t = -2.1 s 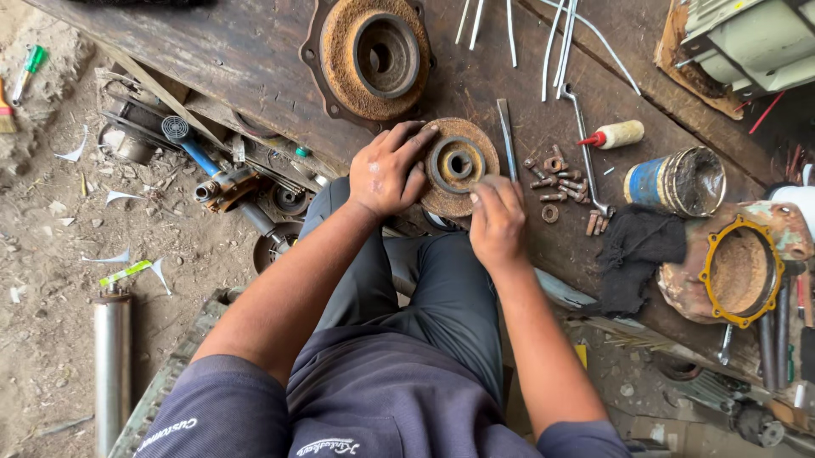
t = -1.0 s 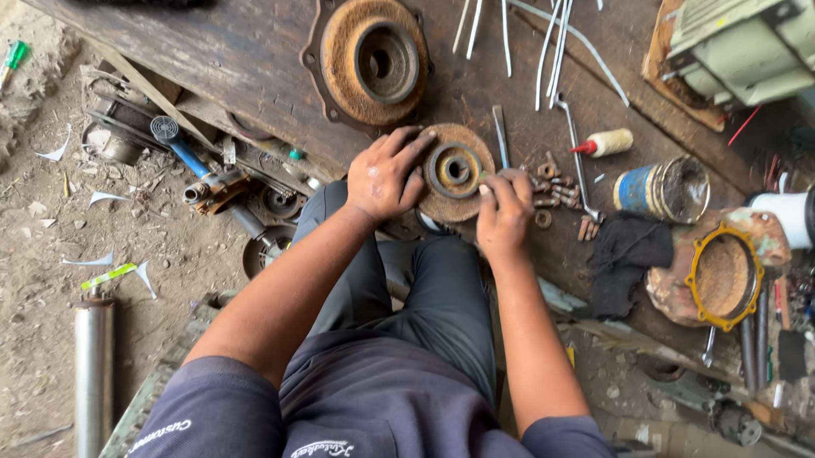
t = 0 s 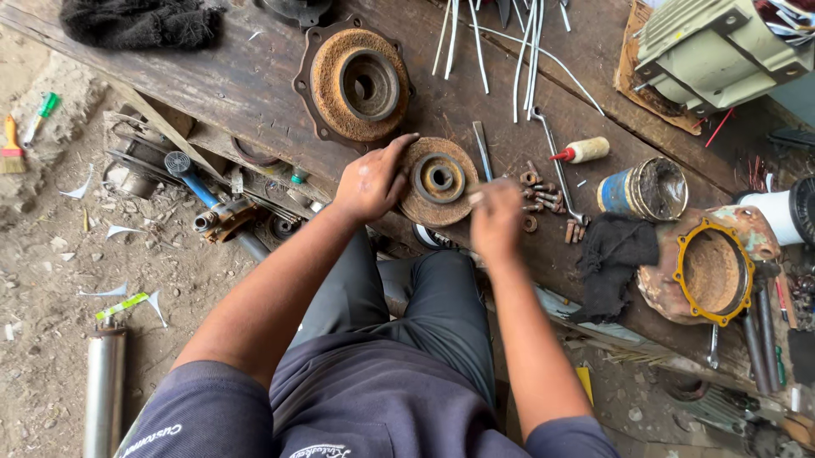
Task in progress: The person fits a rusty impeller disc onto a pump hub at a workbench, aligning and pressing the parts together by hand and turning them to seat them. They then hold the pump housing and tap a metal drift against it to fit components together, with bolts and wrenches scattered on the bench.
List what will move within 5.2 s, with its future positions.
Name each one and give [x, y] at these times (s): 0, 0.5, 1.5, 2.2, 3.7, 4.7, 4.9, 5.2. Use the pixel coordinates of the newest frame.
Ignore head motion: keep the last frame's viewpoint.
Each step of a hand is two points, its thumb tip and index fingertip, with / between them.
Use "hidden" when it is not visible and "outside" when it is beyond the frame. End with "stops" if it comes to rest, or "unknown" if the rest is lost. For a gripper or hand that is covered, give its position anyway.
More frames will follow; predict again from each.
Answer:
rusty impeller disc: [437, 181] [416, 194] [438, 195] [441, 197] [439, 193] [443, 191] stops
small green-backed sandpaper piece: [476, 191] [431, 214] [450, 215] [465, 210] [466, 206] [469, 203] [469, 202] [452, 211]
left hand: [402, 180]/[410, 139] [389, 173]/[394, 148] [407, 184]/[408, 156] [411, 183]/[415, 158] [409, 194]/[392, 160] [418, 199]/[409, 153] stops
right hand: [481, 204]/[475, 194] [433, 219]/[432, 214] [454, 218]/[454, 212] [461, 219]/[462, 212] [463, 214]/[462, 206] [465, 211]/[465, 206] [466, 211]/[465, 205] [458, 216]/[458, 208]

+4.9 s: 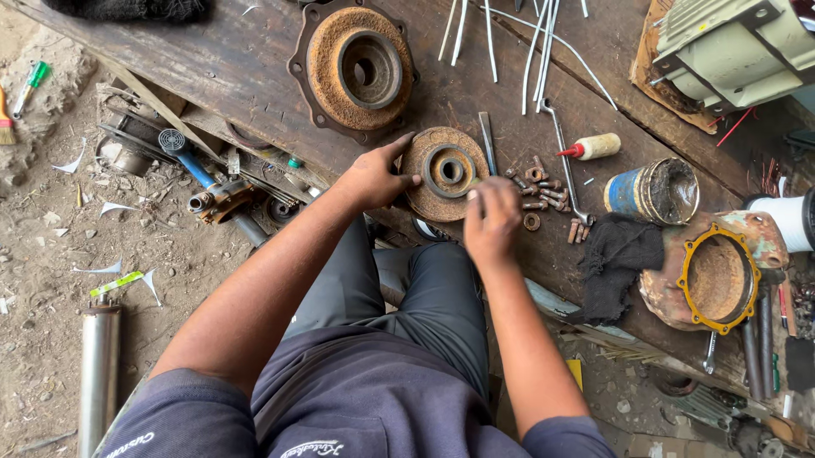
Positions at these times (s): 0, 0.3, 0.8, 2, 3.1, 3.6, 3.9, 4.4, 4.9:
rusty impeller disc: [446, 173] [448, 171] [449, 170] [447, 173] [448, 169] [447, 168] [446, 167] [443, 164] [432, 161]
small green-backed sandpaper piece: [475, 187] [456, 197] [487, 178] [454, 197] [449, 193] [469, 184] [450, 189] [476, 173] [443, 182]
left hand: [417, 182]/[408, 132] [419, 180]/[412, 129] [418, 174]/[420, 128] [411, 150]/[414, 132] [412, 147]/[413, 129] [412, 146]/[413, 125] [412, 142]/[414, 124] [414, 143]/[407, 121] [404, 138]/[399, 117]
right hand: [471, 197]/[471, 190] [463, 202]/[463, 193] [487, 185]/[485, 181] [454, 204]/[455, 195] [450, 203]/[449, 196] [465, 190]/[465, 185] [456, 192]/[457, 188] [476, 182]/[476, 176] [445, 191]/[447, 184]

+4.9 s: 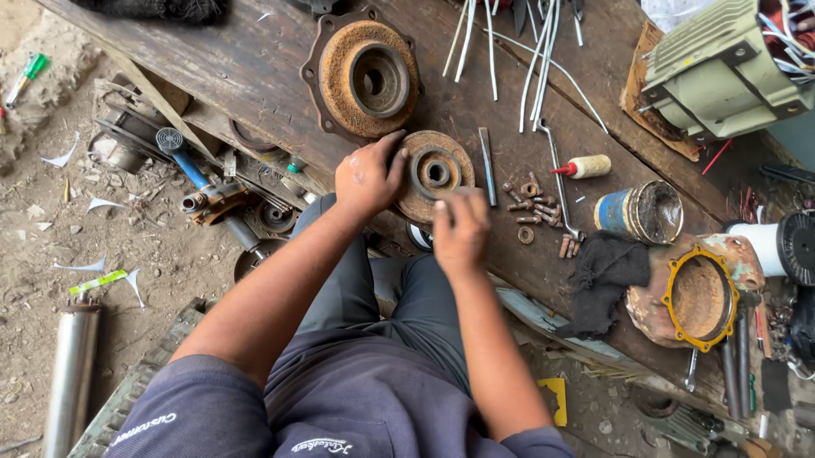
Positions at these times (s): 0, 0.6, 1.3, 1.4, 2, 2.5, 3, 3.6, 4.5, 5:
small green-backed sandpaper piece: [442, 197] [455, 202] [442, 202] [440, 204] [440, 205] [459, 196] [476, 210] [457, 200] [460, 204] [446, 205]
left hand: [406, 153]/[402, 133] [405, 161]/[405, 140] [403, 163]/[403, 143] [403, 161]/[402, 142] [401, 158]/[402, 140] [401, 158]/[400, 141] [406, 166]/[403, 135] [405, 174]/[396, 148] stops
right hand: [444, 206]/[446, 200] [453, 209]/[454, 200] [443, 211]/[443, 207] [441, 212]/[441, 204] [443, 209]/[443, 204] [454, 208]/[453, 198] [477, 217]/[476, 213] [453, 206]/[453, 203] stops

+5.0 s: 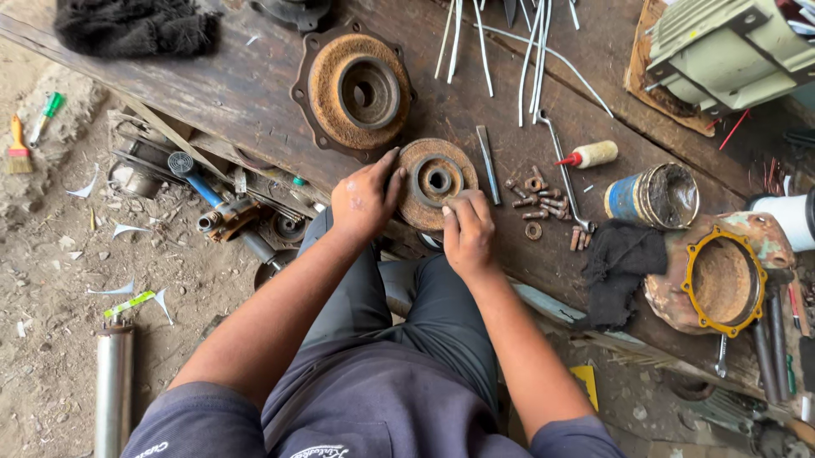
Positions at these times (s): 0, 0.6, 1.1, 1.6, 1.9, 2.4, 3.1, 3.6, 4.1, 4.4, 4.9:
small green-backed sandpaper piece: [448, 204] [440, 201] [458, 196] [460, 198] [447, 206] [483, 204] [457, 209] [462, 218] [489, 230] [480, 239] [466, 265]
left hand: [402, 173]/[395, 149] [403, 159]/[401, 139] [402, 164]/[400, 147] [403, 166]/[400, 148] [401, 163]/[400, 146] [413, 147]/[402, 136] [410, 174]/[407, 145] [408, 175]/[406, 146] [412, 161]/[416, 137] [404, 148]/[394, 133] [404, 195]/[382, 155]
right hand: [453, 209]/[451, 205] [445, 208]/[443, 202] [453, 202]/[452, 196] [453, 211]/[452, 206] [453, 209]/[453, 205] [484, 206]/[484, 205] [461, 210]/[459, 204] [469, 221]/[468, 216] [491, 235]/[488, 233] [481, 244]/[479, 242] [467, 268]/[464, 265]

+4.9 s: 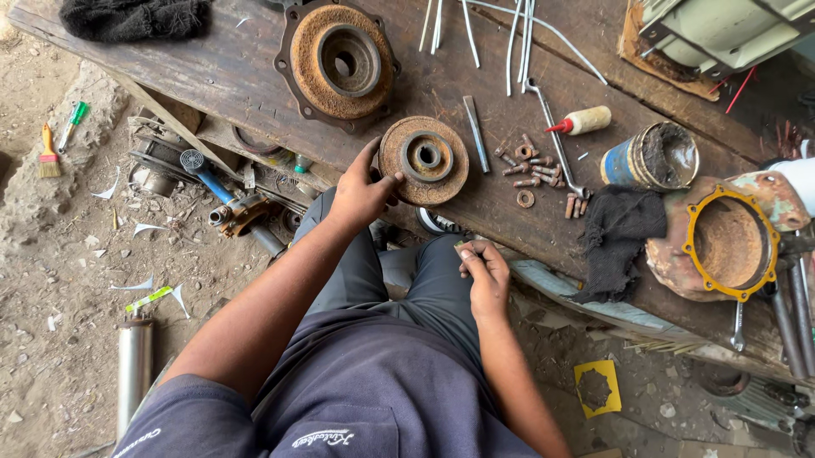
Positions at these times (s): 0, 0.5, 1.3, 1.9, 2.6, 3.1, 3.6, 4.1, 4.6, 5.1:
rusty impeller disc: [424, 160] [453, 170] [458, 165] [466, 162] [398, 167] [430, 170] [437, 176] stops
small green-backed sandpaper piece: [465, 249] [498, 233] [512, 225] [496, 164] [487, 221] [461, 175] [466, 172] [475, 173] [451, 142] [536, 183]
left hand: [398, 178]/[377, 142] [488, 144]/[490, 115] [482, 150]/[508, 135] [497, 141]/[521, 130] [367, 156]/[358, 145] [408, 150]/[395, 138] [410, 151]/[410, 139] [414, 154]/[413, 140] [414, 151]/[414, 139] [410, 146]/[408, 136]
right hand: [466, 252]/[462, 249] [500, 242]/[497, 238] [518, 229]/[518, 222] [511, 178]/[506, 171] [489, 223]/[493, 217] [469, 187]/[464, 180] [474, 185]/[467, 178] [486, 181]/[477, 173] [467, 165]/[452, 156] [542, 190]/[538, 181]

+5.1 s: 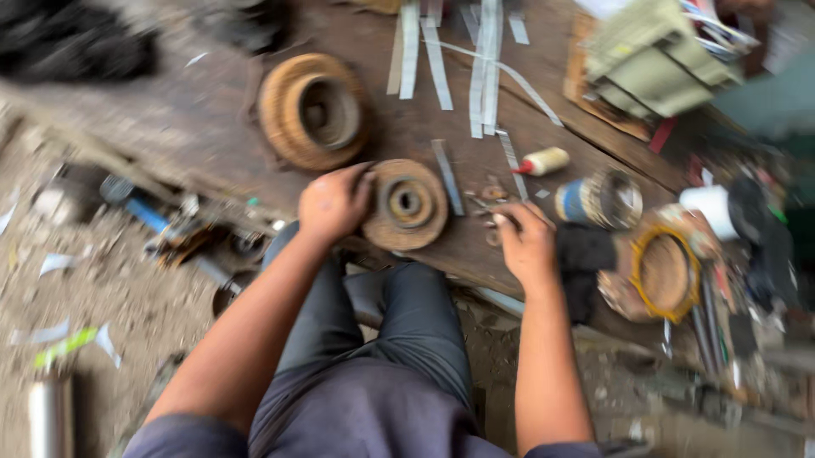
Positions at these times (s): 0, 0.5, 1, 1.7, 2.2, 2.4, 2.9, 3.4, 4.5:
rusty impeller disc: [404, 205] [371, 196] [365, 194] [399, 196] [400, 204] [407, 200] [412, 201] [407, 189] [404, 193]
small green-backed sandpaper piece: [498, 214] [523, 211] [548, 209] stops
black rag: [581, 265] [581, 265] [572, 276] [550, 263] [389, 185] [439, 267] [432, 244] [400, 221] [390, 235]
left hand: [372, 177]/[369, 164] [341, 167]/[341, 155] [335, 164]/[334, 152] [369, 192]/[365, 161] [370, 178]/[371, 161] [376, 182]/[376, 164] [380, 180]/[378, 164] [377, 169]/[377, 155] [369, 174]/[370, 159]
right hand: [501, 218]/[497, 209] [537, 205]/[548, 194] [572, 273]/[582, 270] [592, 252]/[588, 234] [385, 210]/[384, 179] [396, 216]/[384, 203] [431, 196]/[445, 180] [402, 210]/[389, 188] [410, 215]/[401, 194]

